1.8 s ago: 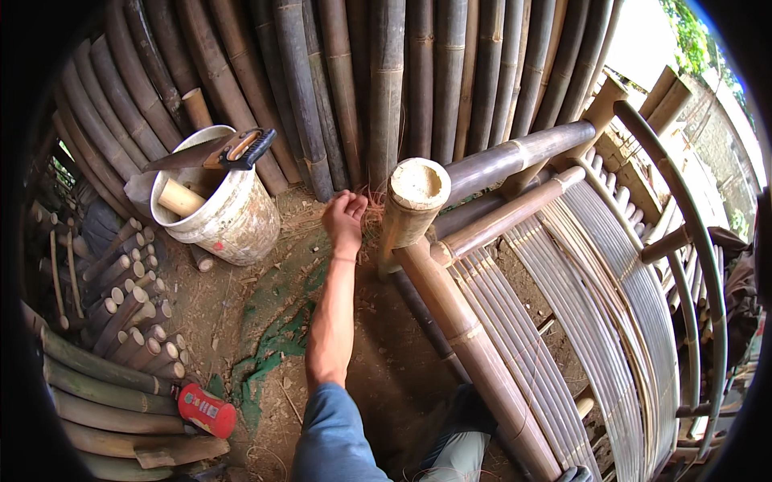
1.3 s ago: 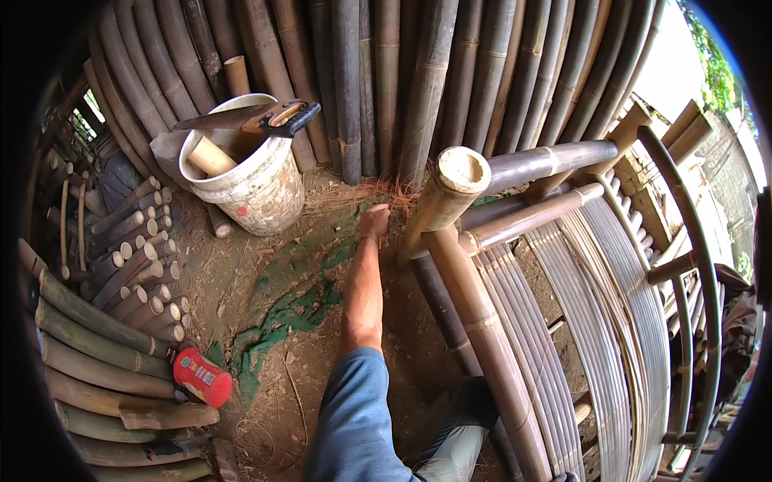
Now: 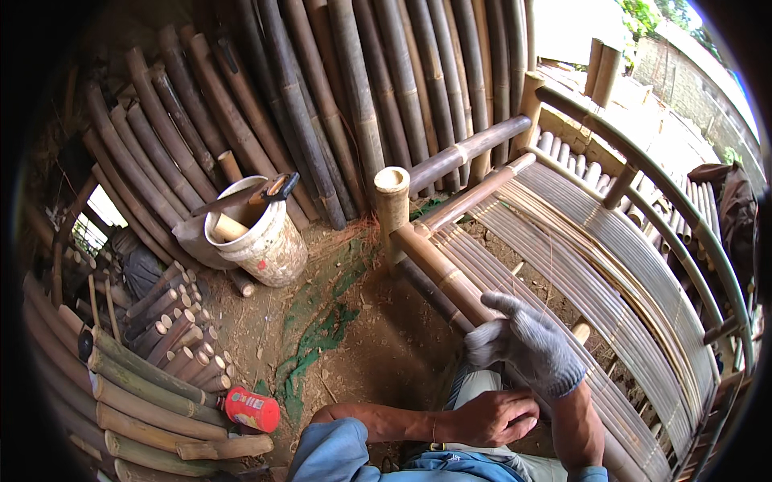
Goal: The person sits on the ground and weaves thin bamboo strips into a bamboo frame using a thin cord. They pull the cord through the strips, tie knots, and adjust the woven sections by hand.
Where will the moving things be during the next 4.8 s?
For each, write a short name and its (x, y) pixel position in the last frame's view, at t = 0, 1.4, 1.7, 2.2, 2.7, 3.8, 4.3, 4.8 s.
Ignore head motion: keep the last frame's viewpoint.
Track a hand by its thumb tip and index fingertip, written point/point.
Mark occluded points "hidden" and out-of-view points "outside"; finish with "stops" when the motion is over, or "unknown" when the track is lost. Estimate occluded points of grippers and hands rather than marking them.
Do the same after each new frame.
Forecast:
thin orange cord: (531, 392) (596, 419) (546, 444) (565, 447) (562, 439) (556, 453) (571, 446) (563, 461)
left hand: (528, 424)/(531, 417) (602, 402)/(594, 414) (561, 403)/(562, 413) (542, 461)/(530, 473) (562, 438)/(554, 437) (560, 454)/(547, 464) (566, 443)/(565, 444) (559, 461)/(557, 460)
right hand: (517, 318)/(491, 300) (603, 439)/(600, 439) outside (550, 463)/(549, 448) (524, 475)/(530, 468) (564, 455)/(558, 453) (559, 463)/(554, 462) (567, 464)/(569, 459)

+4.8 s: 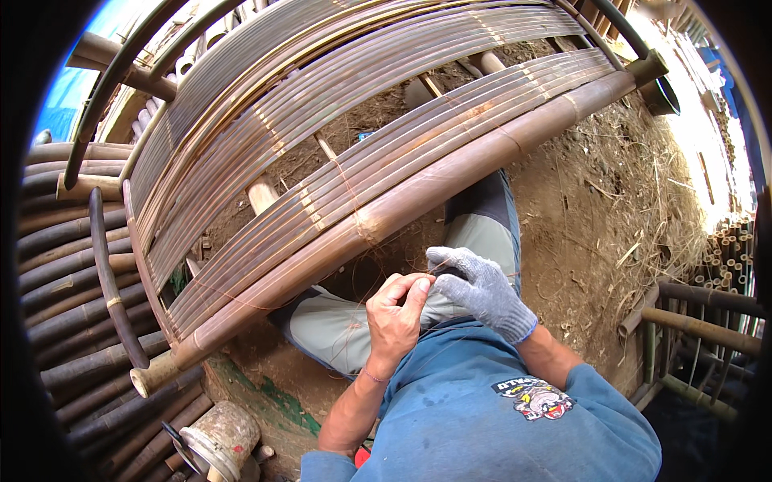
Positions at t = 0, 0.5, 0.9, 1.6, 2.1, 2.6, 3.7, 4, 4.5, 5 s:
thin orange cord: (432, 275) (451, 275) (453, 207) (486, 172) (498, 173) (500, 184) (441, 182) (460, 179) (499, 195) (469, 173)
left hand: (426, 283)/(428, 278) (445, 283)/(459, 285) (453, 195)/(455, 203) (486, 176)/(483, 179) (501, 169)/(496, 173) (505, 191)/(498, 195) (433, 191)/(430, 210) (460, 191)/(453, 203) (496, 216)/(505, 204) (458, 190)/(457, 177)
right hand: (437, 278)/(435, 261) (458, 277)/(450, 270) (523, 167)/(533, 153) (539, 187)/(543, 174) (509, 179)/(503, 176) (508, 194)/(500, 180) (477, 193)/(449, 168) (473, 194)/(462, 175) (507, 225)/(511, 216) (470, 193)/(473, 183)

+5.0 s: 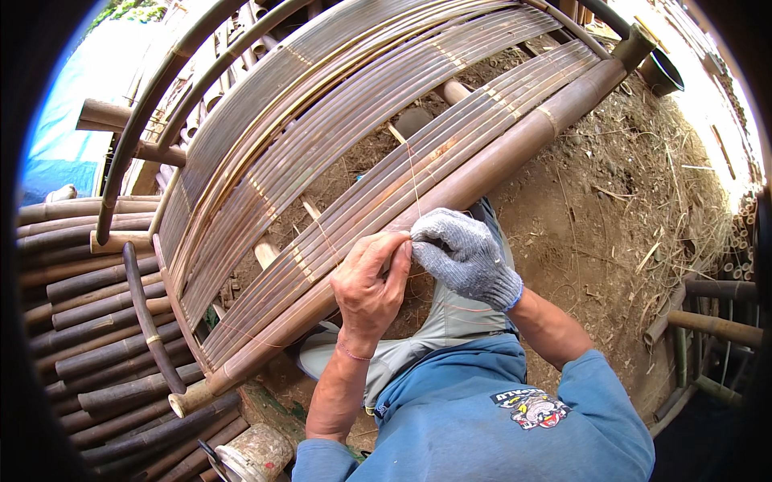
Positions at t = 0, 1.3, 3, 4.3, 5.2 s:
thin orange cord: (415, 229) (441, 248) (474, 258) hidden (215, 350)
tangled bundle of orange cord: hidden hidden hidden (238, 382) (204, 381)
left hand: (405, 247)/(400, 237) (435, 270)/(439, 258) (481, 329)/(481, 320) (245, 395)/(247, 394) (196, 400)/(195, 402)
right hand: (419, 248)/(420, 237) (453, 266)/(452, 259) (472, 233)/(454, 222) (294, 345)/(255, 332) (279, 355)/(244, 344)

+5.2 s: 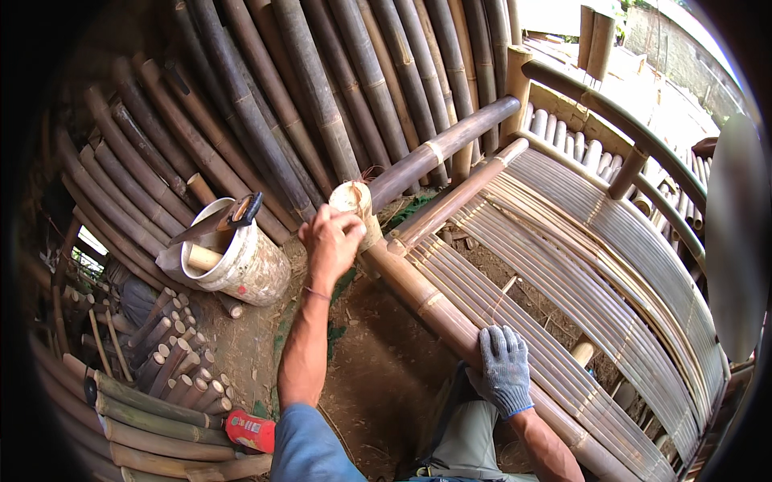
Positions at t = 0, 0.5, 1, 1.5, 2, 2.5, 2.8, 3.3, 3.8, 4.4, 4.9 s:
thin orange cord: hidden hidden hidden (363, 291) (452, 391) (548, 438) (601, 445) outside (571, 464) (566, 478) (581, 477)
tangled bundle of orange cord: (362, 217) (339, 240) (339, 240) (339, 240) (339, 240) hidden hidden hidden hidden hidden hidden
left hand: (361, 231)/(354, 225) (410, 283)/(402, 260) (340, 263)/(337, 260) (352, 279)/(361, 283) (451, 406)/(444, 406) (342, 138)/(330, 183) (353, 194)/(344, 214) (265, 143)/(274, 143) (563, 469)/(554, 473) outside (628, 432)/(624, 443)
right hand: (473, 371)/(486, 333) (472, 370)/(487, 333) (481, 371)/(492, 334) (482, 372)/(493, 335) (482, 377)/(500, 344) (621, 473)/(610, 473) outside unknown

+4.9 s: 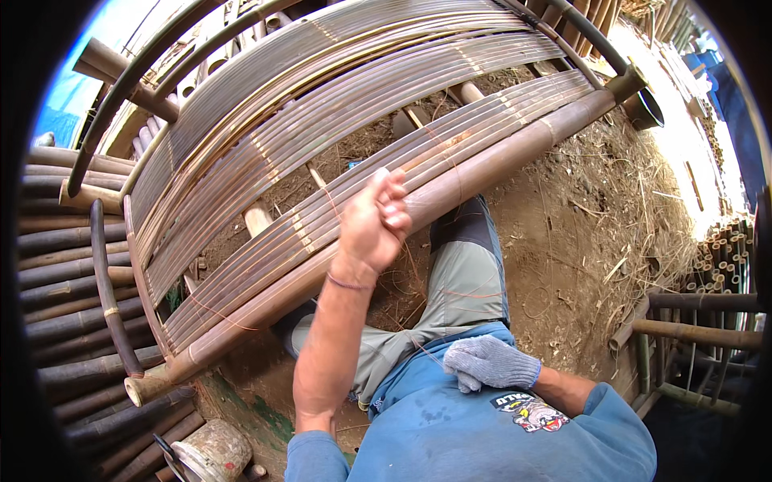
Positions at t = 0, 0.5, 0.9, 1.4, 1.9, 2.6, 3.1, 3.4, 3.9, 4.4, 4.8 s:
thin orange cord: (410, 259) (419, 254) (434, 268) (445, 290) (446, 310) (503, 239) (563, 180) (565, 160) (561, 142) (569, 146) (587, 134)
left hand: (377, 172)/(400, 175) (390, 207)/(397, 206) (432, 275)/(435, 270) (435, 288)/(441, 285) (432, 311)/(442, 309) (508, 249)/(502, 246) (570, 189)/(567, 191) (567, 161)/(563, 164) (552, 118)/(550, 124) (566, 128)/(563, 135) (587, 137)/(584, 144)
right hand: (450, 355)/(452, 373) (481, 306)/(478, 317) (436, 331)/(440, 333) (431, 339)/(433, 347) (421, 366)/(426, 380) (508, 231)/(495, 228) (574, 179)/(561, 173) (583, 180)/(569, 175) (602, 147)/(599, 140) (553, 155)/(552, 151) (665, 192)/(659, 189)

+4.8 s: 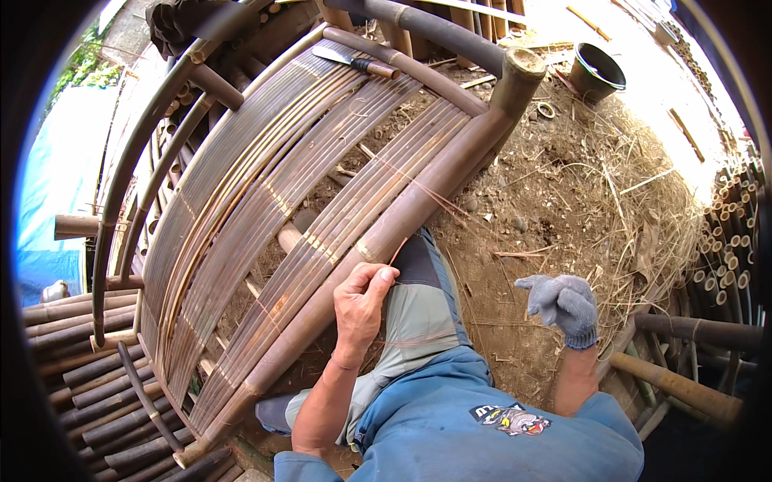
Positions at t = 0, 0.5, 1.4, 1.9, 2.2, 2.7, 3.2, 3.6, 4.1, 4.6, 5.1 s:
thin orange cord: (396, 259) (419, 304) (322, 324) (314, 328) (309, 348) (326, 352) (324, 362) (315, 330) (317, 348) (462, 330) (554, 256)
left hand: (389, 271)/(395, 273) (410, 313)/(408, 308) (317, 335)/(312, 322) (308, 338)/(297, 327) (291, 356)/(312, 342) (293, 365)/(312, 362) (324, 366)/(323, 352) (308, 339)/(290, 333) (305, 358)/(317, 343) (457, 360)/(455, 347) (278, 322)/(265, 333)
right hand: (563, 290)/(545, 294) (436, 310)/(426, 286) (338, 327)/(311, 301) (335, 319)/(320, 319) (345, 354)/(304, 352) (355, 335)/(359, 342) (333, 379)/(293, 329) (339, 341)/(328, 325) (350, 351)/(324, 361) (460, 265)/(452, 255) (695, 212)/(702, 210)

